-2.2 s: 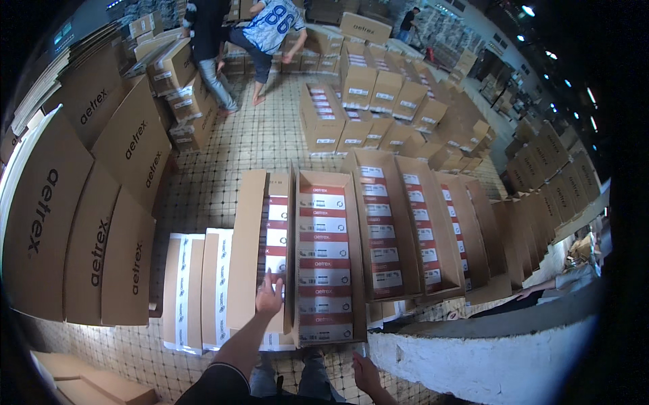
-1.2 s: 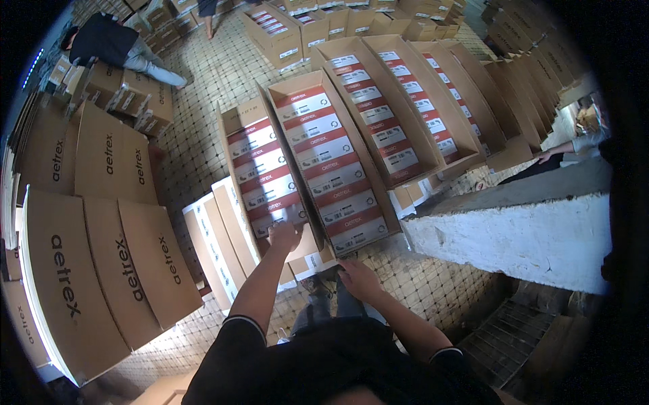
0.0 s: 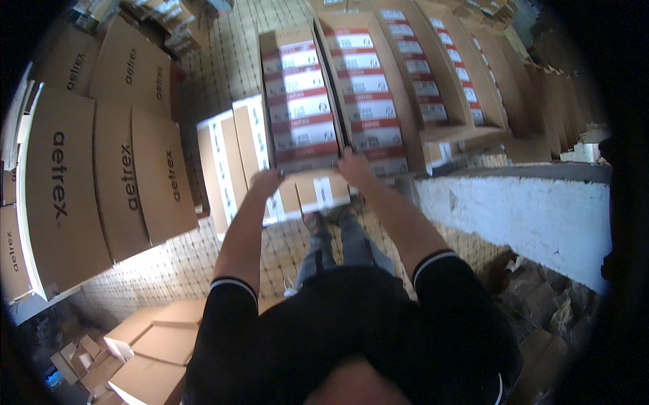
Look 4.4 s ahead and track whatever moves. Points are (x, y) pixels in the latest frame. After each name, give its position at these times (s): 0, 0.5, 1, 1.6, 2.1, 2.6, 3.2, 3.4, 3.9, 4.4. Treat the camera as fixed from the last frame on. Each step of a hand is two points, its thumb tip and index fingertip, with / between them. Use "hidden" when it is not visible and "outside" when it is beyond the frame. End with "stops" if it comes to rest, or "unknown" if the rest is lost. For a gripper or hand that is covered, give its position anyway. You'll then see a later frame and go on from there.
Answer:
open cardboard carton of shoe boxes: (301, 106) (299, 98) (298, 95) (301, 112) (301, 130) (300, 131) (301, 129) (301, 128) stops
left hand: (286, 180)/(277, 179) (275, 136)/(262, 132) (274, 133)/(260, 130) (288, 185)/(277, 183) (296, 214)/(287, 214) (287, 184)/(278, 185) (278, 161)/(268, 161) stops
right hand: (339, 171)/(346, 168) (337, 122)/(346, 115) (336, 121)/(347, 113) (346, 173)/(355, 168) (343, 201)/(348, 178) (344, 151)/(361, 138) (347, 156)/(361, 146) (348, 157)/(361, 148) (348, 159)/(362, 150) (345, 150)/(359, 137)

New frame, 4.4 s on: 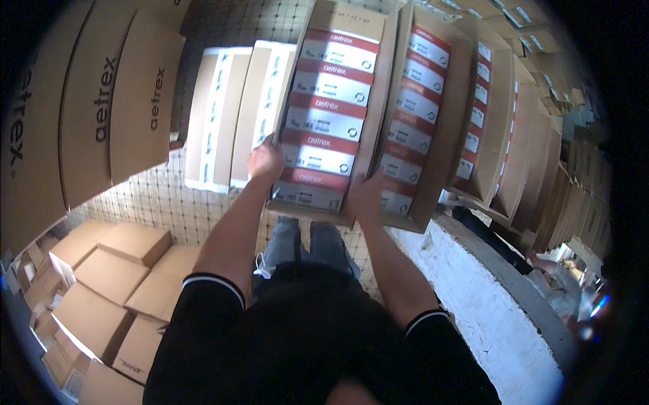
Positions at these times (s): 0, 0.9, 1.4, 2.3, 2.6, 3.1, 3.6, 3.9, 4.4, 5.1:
open cardboard carton of shoe boxes: (329, 113) (331, 113) (333, 105) (328, 95) (327, 93) (329, 100) (334, 105) stops
left hand: (279, 145)/(273, 135) (277, 149)/(271, 138) (290, 139)/(280, 121) (338, 4)/(339, 10) (323, 191)/(325, 182) (295, 220)/(292, 213) (281, 222)/(294, 205) (245, 232)/(242, 216) (204, 260)/(203, 244) (217, 274)/(217, 256)
right hand: (363, 169)/(383, 162) (378, 119)/(395, 116) (378, 121)/(392, 116) (371, 125)/(386, 117) (372, 122)/(386, 115) (377, 131)/(394, 121) (321, 301)/(316, 302) (291, 304)/(288, 302) (264, 306)/(262, 303) (267, 303)/(266, 299)

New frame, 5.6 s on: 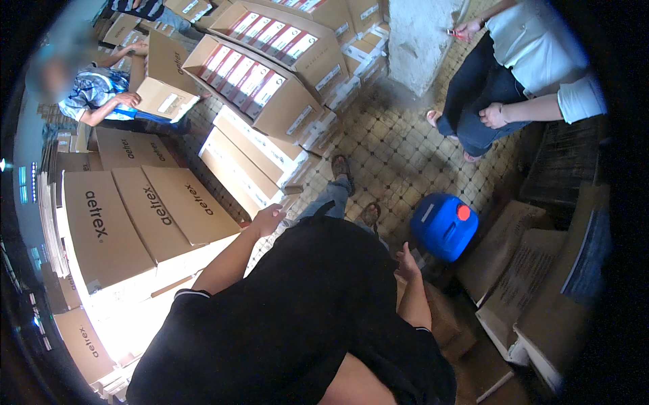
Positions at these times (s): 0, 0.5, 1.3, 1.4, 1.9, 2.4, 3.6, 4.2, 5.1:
open cardboard carton of shoe boxes: (162, 79) (162, 79) (162, 79) (162, 79) (141, 148) (111, 147) (111, 124) (86, 110) (132, 106)
left hand: (285, 214)/(281, 207) (284, 217)/(279, 212) (252, 211)/(239, 208) (242, 197)/(224, 191) (242, 180)/(246, 185) (216, 166)/(214, 170) (170, 139)/(168, 144) (189, 151)/(187, 155) (243, 180)/(241, 183)
right hand: (405, 245)/(399, 253) (407, 233)/(406, 239) (338, 172)/(344, 165) (308, 163)/(308, 150) (263, 148)/(263, 136) (232, 126)/(244, 117) (183, 101)/(196, 91) (207, 110)/(219, 103) (265, 148)/(268, 141)

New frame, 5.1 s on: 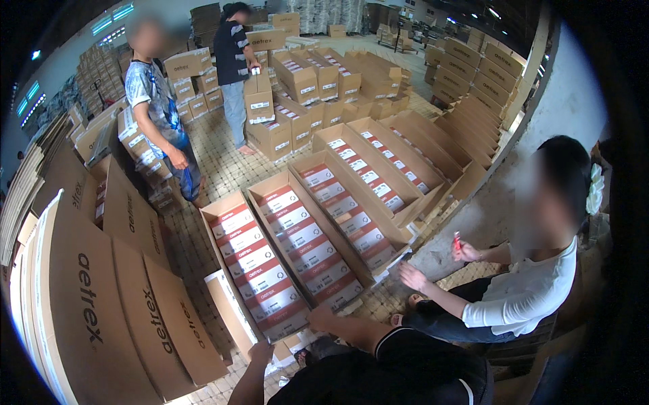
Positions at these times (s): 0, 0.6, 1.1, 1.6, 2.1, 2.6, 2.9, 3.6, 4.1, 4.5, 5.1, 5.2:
open cardboard carton of shoe boxes: (253, 268) (256, 269) (253, 278) (252, 281) (252, 278) (255, 283) (259, 293) (262, 295) (261, 295) (260, 293) (254, 272) (255, 271)
left hand: (275, 347)/(269, 347) (256, 334)/(247, 327) (251, 318)/(239, 318) (253, 323)/(242, 323) (253, 325)/(242, 324) (266, 341)/(257, 344) (281, 369)/(281, 369) (247, 328)/(248, 333) (247, 328)/(248, 333) (249, 330)/(250, 334) (250, 322)/(253, 327) (250, 323)/(252, 327)
right hand: (313, 329)/(315, 322) (309, 310)/(312, 303) (294, 291)/(305, 277) (296, 296)/(309, 284) (298, 299)/(309, 287) (313, 316)/(324, 307) (334, 344)/(337, 339) (317, 316)/(320, 296) (316, 318)/(320, 297) (313, 322)/(320, 297) (305, 301)/(313, 285) (305, 302)/(312, 285)

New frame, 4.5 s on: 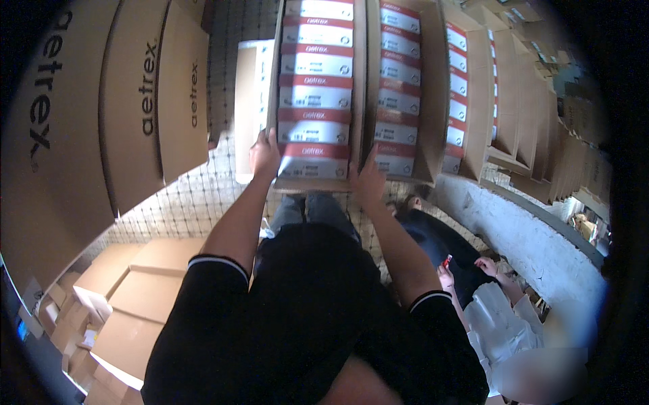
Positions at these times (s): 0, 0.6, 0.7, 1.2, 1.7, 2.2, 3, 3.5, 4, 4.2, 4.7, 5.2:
open cardboard carton of shoe boxes: (316, 93) (325, 66) (327, 66) (324, 77) (322, 76) (321, 80) (323, 66) (325, 57) (325, 57) (324, 57) (329, 52) (327, 64)
left hand: (272, 130)/(267, 133) (279, 122)/(276, 128) (279, 123)/(276, 128) (277, 125)/(274, 129) (273, 125)/(268, 127) (274, 125)/(268, 128) (274, 137)/(267, 140) (271, 147)/(264, 151) (271, 152)/(261, 156) (276, 147)/(266, 152) (331, 28)/(322, 15) (329, 165)/(318, 142)
right hand: (350, 166)/(378, 146) (358, 137)/(378, 126) (357, 137)/(378, 126) (364, 137)/(383, 124) (363, 136)/(383, 124) (363, 138)/(384, 124) (367, 74)/(391, 66) stops

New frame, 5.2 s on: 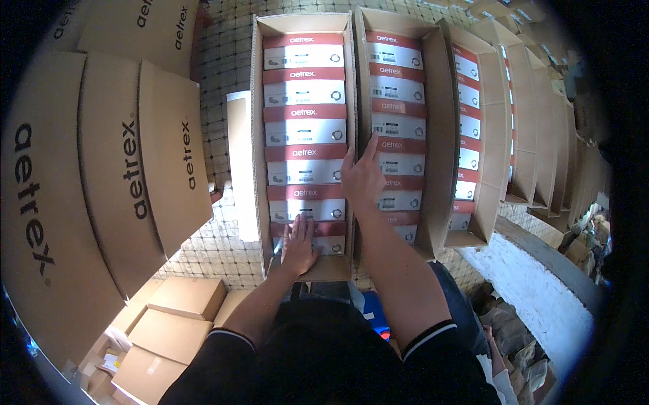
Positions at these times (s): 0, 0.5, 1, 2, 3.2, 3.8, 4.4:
open cardboard carton of shoe boxes: (305, 145) (302, 165) (302, 179) (302, 179) (302, 179) hidden hidden
left hand: (321, 243)/(310, 217) (304, 275)/(299, 264) (289, 270)/(288, 263) (272, 248)/(263, 228) (363, 361)/(361, 353) (445, 362)/(444, 356) (523, 302)/(521, 298)
right hand: (352, 151)/(380, 135) (350, 229)/(376, 204) (364, 317)/(370, 312) (316, 345)/(316, 340) (356, 343)/(355, 338) (387, 335)/(383, 335) (459, 327)/(455, 327)

